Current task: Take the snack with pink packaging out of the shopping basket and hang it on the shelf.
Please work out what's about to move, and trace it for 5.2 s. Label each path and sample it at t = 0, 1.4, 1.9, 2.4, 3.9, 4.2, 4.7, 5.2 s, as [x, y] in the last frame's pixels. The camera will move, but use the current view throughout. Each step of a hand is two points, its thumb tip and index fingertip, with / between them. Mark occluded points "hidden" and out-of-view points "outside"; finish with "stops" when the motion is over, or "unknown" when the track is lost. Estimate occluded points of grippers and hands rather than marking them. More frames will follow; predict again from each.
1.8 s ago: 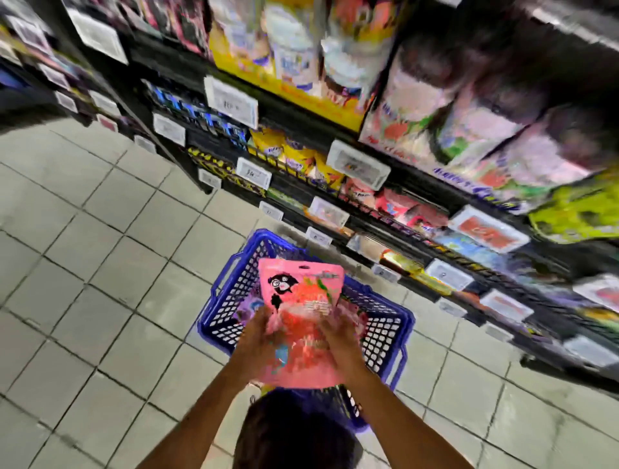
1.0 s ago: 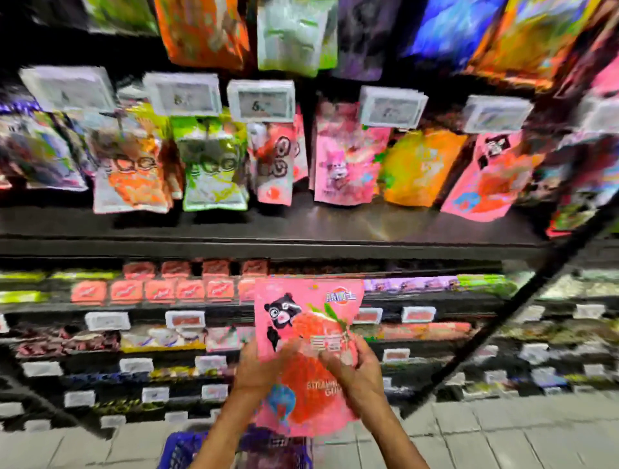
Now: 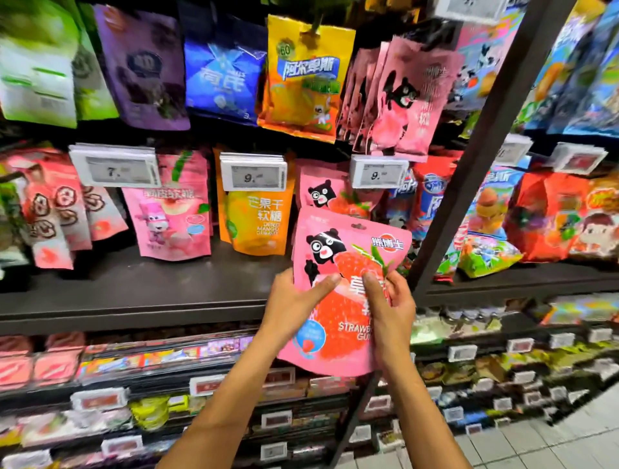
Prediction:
pink strawberry gummy pouch with black bear: [343, 292] [352, 237] [344, 228] [343, 226] hidden hidden hidden hidden
left hand: [338, 277]/[331, 272] [347, 231]/[341, 224] [339, 228]/[330, 225] [334, 239]/[321, 230] outside outside outside outside
right hand: [365, 274]/[372, 269] [358, 221]/[364, 206] [348, 231]/[350, 218] [342, 246]/[349, 225] outside outside outside outside

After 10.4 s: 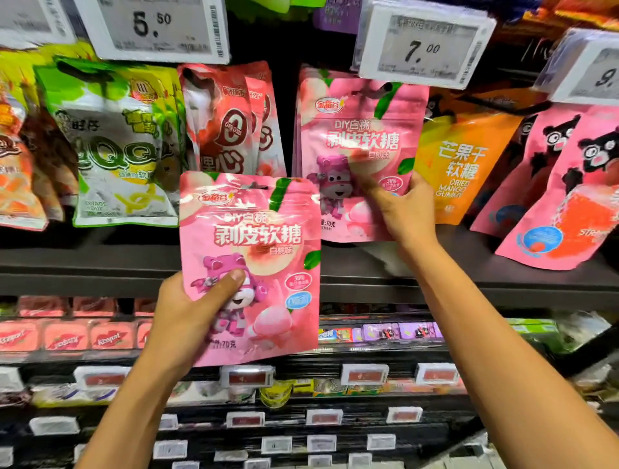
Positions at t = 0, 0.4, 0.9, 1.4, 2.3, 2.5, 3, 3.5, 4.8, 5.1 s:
pink peach gummy pouch: [358, 162] [374, 84] [374, 84] hidden hidden hidden hidden hidden hidden hidden
pink peach gummy pouch: [251, 268] [327, 223] [369, 206] [369, 185] [353, 162] [350, 158] [377, 176] stops
left hand: [234, 272]/[236, 263] [320, 222]/[320, 210] [360, 193]/[361, 183] [364, 183]/[367, 180] [344, 177]/[343, 176] [339, 187]/[331, 184] [260, 300]/[251, 276] outside outside outside
right hand: [358, 177]/[378, 179] [388, 180]/[375, 190] [414, 155]/[410, 148] [409, 150]/[403, 146] [375, 141]/[374, 147] [375, 154]/[379, 170] [359, 304]/[357, 290] outside outside outside

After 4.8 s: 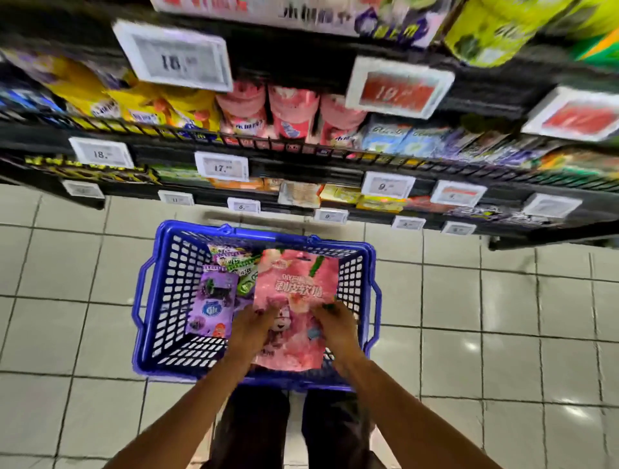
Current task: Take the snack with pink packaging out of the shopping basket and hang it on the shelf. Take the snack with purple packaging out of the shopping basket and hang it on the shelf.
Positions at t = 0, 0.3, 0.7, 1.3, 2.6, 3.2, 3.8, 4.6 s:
pink peach gummy pouch: [293, 309] [360, 282] hidden hidden hidden hidden hidden hidden
left hand: [278, 302]/[276, 314] [310, 265]/[307, 279] unknown
right hand: [311, 308]/[309, 309] [398, 274]/[402, 286] unknown

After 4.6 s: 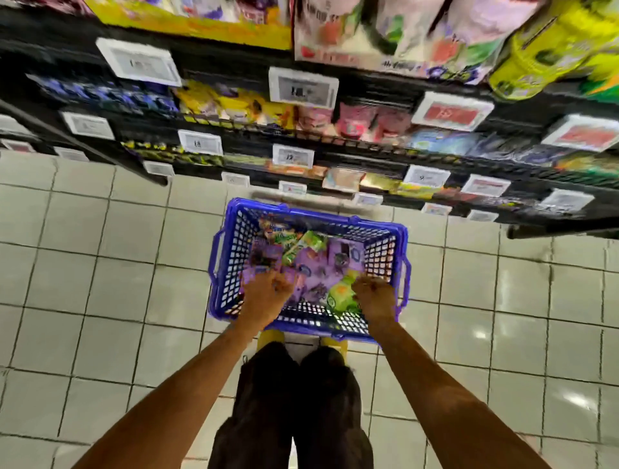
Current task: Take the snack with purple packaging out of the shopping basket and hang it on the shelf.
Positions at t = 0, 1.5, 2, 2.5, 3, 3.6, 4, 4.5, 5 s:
purple 4D grape gummy pouch: [345, 256] [376, 245] outside hidden hidden hidden hidden hidden hidden
purple 4D grape gummy pouch: [261, 266] [306, 243] hidden hidden hidden hidden hidden hidden hidden
left hand: [289, 288]/[288, 292] [301, 234]/[288, 208] unknown
right hand: [356, 286]/[352, 286] [384, 245]/[373, 237] unknown

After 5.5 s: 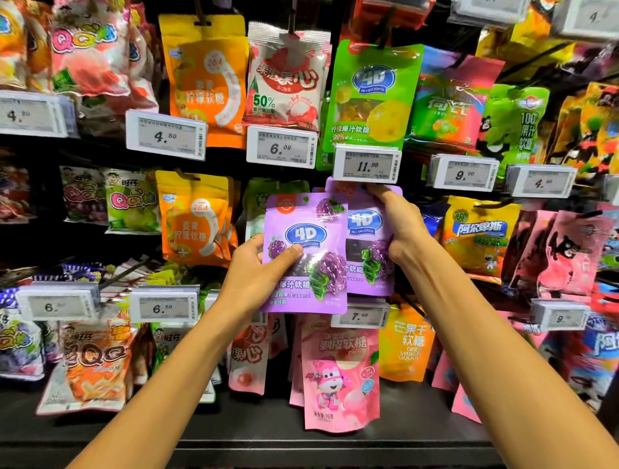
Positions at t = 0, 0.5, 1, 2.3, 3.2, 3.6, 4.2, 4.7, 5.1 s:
purple 4D grape gummy pouch: [305, 252] [309, 253] [319, 250] [352, 240] [347, 236] stops
left hand: [301, 246]/[294, 239] [305, 245]/[300, 238] [316, 242]/[311, 234] [353, 234]/[346, 223] [340, 242]/[333, 230] [334, 242]/[330, 193] [329, 251]/[324, 197] [324, 267]/[328, 250] outside
right hand: [358, 186]/[361, 195] [362, 188]/[364, 197] [357, 195]/[355, 216] [357, 191]/[362, 193] [351, 228]/[386, 205] [351, 231]/[379, 196] [342, 230]/[371, 194] [361, 261]/[355, 251] outside/[263, 457]

